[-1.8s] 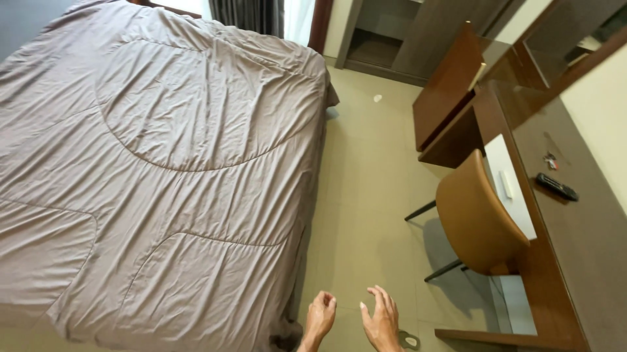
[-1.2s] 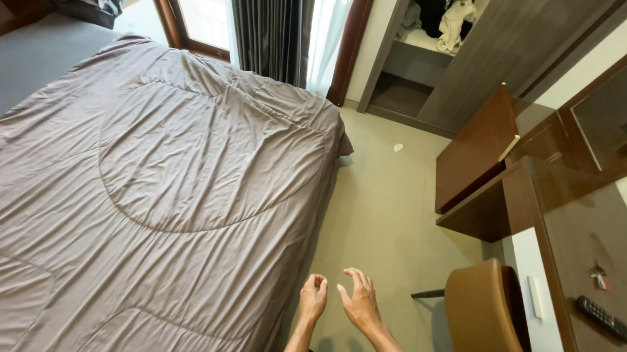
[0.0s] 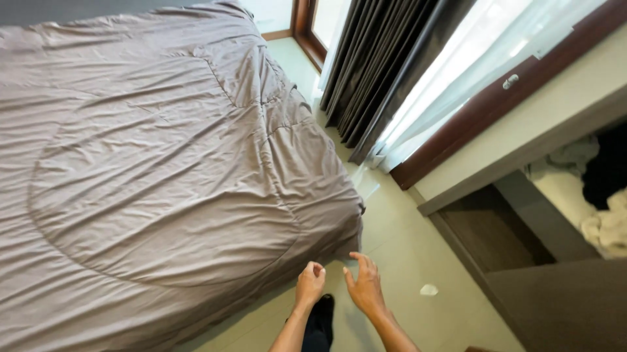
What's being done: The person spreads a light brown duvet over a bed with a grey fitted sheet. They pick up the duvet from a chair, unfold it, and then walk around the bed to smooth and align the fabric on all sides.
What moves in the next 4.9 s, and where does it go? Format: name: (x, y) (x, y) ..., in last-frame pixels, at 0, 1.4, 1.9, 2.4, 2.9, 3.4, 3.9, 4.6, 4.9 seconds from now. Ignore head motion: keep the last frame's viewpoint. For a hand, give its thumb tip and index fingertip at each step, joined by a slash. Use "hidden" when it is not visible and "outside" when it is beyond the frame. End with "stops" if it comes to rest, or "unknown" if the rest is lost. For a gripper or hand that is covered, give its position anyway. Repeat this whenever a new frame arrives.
light brown duvet: (162, 166) (266, 194) (271, 189) (262, 196) (267, 191) (277, 179) (245, 157) (196, 91) (185, 64)
left hand: (324, 272)/(321, 272) (344, 213)/(351, 220) (359, 225)/(369, 231) (363, 235)/(366, 242) (356, 204)/(347, 207) (360, 194)/(345, 196) (347, 174)/(336, 177) (305, 111)/(292, 111) (285, 78)/(271, 80)
right hand: (347, 273)/(353, 256) (353, 203)/(340, 186) (346, 192)/(347, 188) (362, 205)/(364, 206) (354, 200)/(362, 205) (358, 184)/(359, 182) (342, 157)/(340, 153) (305, 101)/(303, 98) (289, 70)/(289, 70)

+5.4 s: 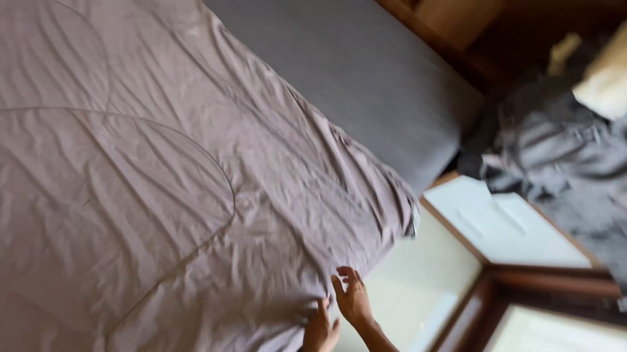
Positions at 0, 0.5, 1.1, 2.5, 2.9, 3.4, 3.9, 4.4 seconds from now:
light brown duvet: (157, 191) (163, 236) (216, 237) (229, 212) (236, 212) (231, 215) (237, 208) (233, 201)
left hand: (337, 315)/(325, 297) (359, 275)/(346, 281) (355, 255)/(356, 261) (401, 182)/(388, 180) (404, 175)/(395, 173) (386, 148)/(362, 154) (372, 136)/(351, 135) (359, 122)/(338, 127)
right hand: (332, 274)/(337, 268) (347, 228)/(343, 215) (379, 242)/(354, 228) (385, 156)/(373, 155) (380, 141)/(367, 143) (350, 111)/(327, 118) (332, 105)/(314, 112) (320, 112)/(307, 104)

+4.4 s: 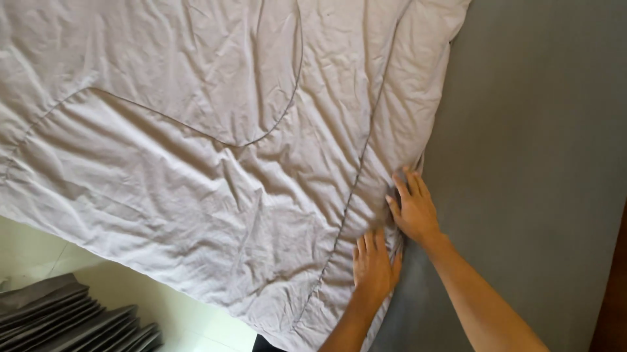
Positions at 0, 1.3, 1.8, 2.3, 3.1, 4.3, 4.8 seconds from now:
light brown duvet: (235, 147) (214, 139) (203, 111) (197, 126) (223, 148) (168, 113) (118, 67)
left hand: (400, 257)/(383, 231) (292, 273)/(275, 246) (180, 239)/(161, 214) (169, 251)/(156, 230) outside/(342, 344) (133, 258)/(124, 247) (77, 217)/(67, 207)
right hand: (391, 201)/(392, 181) (308, 240)/(330, 220) (248, 225)/(275, 201) (356, 279)/(386, 274) (375, 281)/(390, 284) (149, 244)/(163, 219) (74, 186)/(84, 162)

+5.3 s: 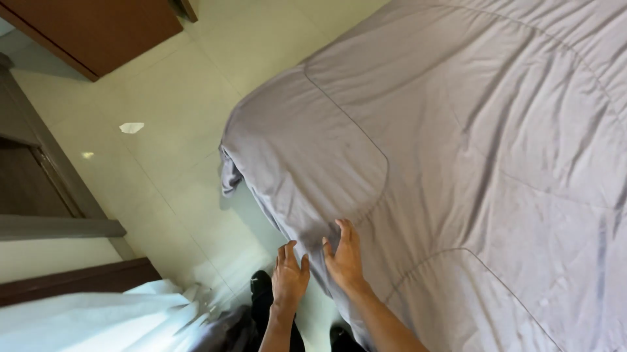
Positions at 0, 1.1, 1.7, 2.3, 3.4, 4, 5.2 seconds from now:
light brown duvet: (456, 171) (420, 79) (397, 119) (367, 124) (357, 114) (371, 109) (394, 89)
left hand: (305, 255)/(294, 240) (245, 106)/(241, 92) (272, 91)/(268, 96) (219, 136)/(228, 134) (218, 123)/(217, 120) (249, 107)/(261, 114) (325, 72)/(313, 74)
right hand: (327, 240)/(340, 219) (259, 117)/(294, 120) (256, 82)/(290, 99) (231, 156)/(241, 169) (210, 150)/(212, 166) (233, 129)/(243, 135) (282, 96)/(288, 95)

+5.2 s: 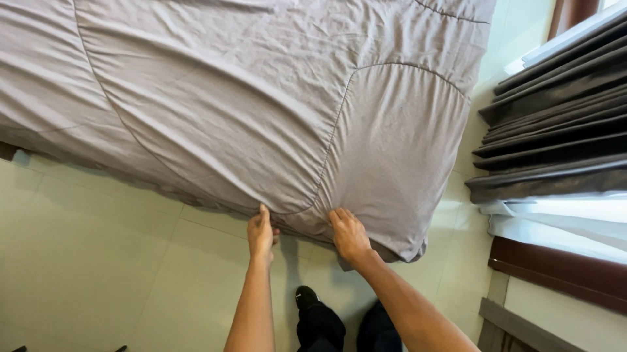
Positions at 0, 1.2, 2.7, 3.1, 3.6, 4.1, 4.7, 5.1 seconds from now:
light brown duvet: (265, 108) (224, 91) (191, 77) (186, 73) (136, 48) (92, 29) (26, 11) outside
left hand: (261, 208)/(268, 220) (162, 178)/(169, 192) (97, 147)/(100, 166) (82, 157)/(92, 168) (22, 159)/outside outside/(17, 130) outside outside
right hand: (336, 225)/(332, 219) (225, 198)/(222, 194) (184, 187)/(184, 184) (93, 161)/(90, 131) (82, 145)/(79, 144) outside outside outside

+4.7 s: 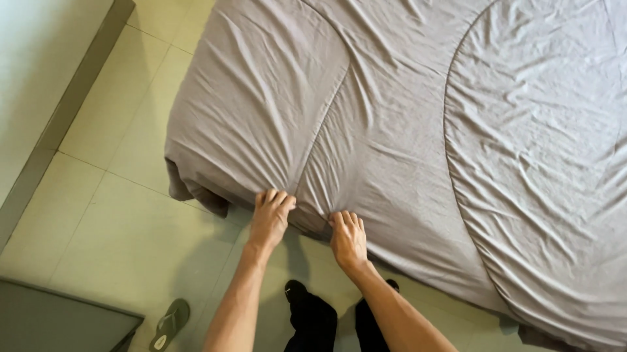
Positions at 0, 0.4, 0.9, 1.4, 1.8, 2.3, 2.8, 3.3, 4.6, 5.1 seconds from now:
light brown duvet: (421, 142) (419, 113) (394, 106) (387, 93) (397, 91) (362, 70) (432, 197) (432, 197) (432, 197) outside
left hand: (290, 205)/(293, 204) (229, 197)/(244, 172) (204, 182)/(214, 173) (179, 162)/(191, 152) (180, 166)/(188, 154) (176, 187)/(181, 176) (112, 63)/(114, 63) (143, 9)/(143, 8) outside outside
right hand: (333, 221)/(331, 220) (297, 216)/(306, 195) (255, 188)/(250, 175) (247, 183)/(248, 182) (245, 183)/(246, 183) (178, 83)/(195, 63) (172, 48)/(197, 28) outside outside outside

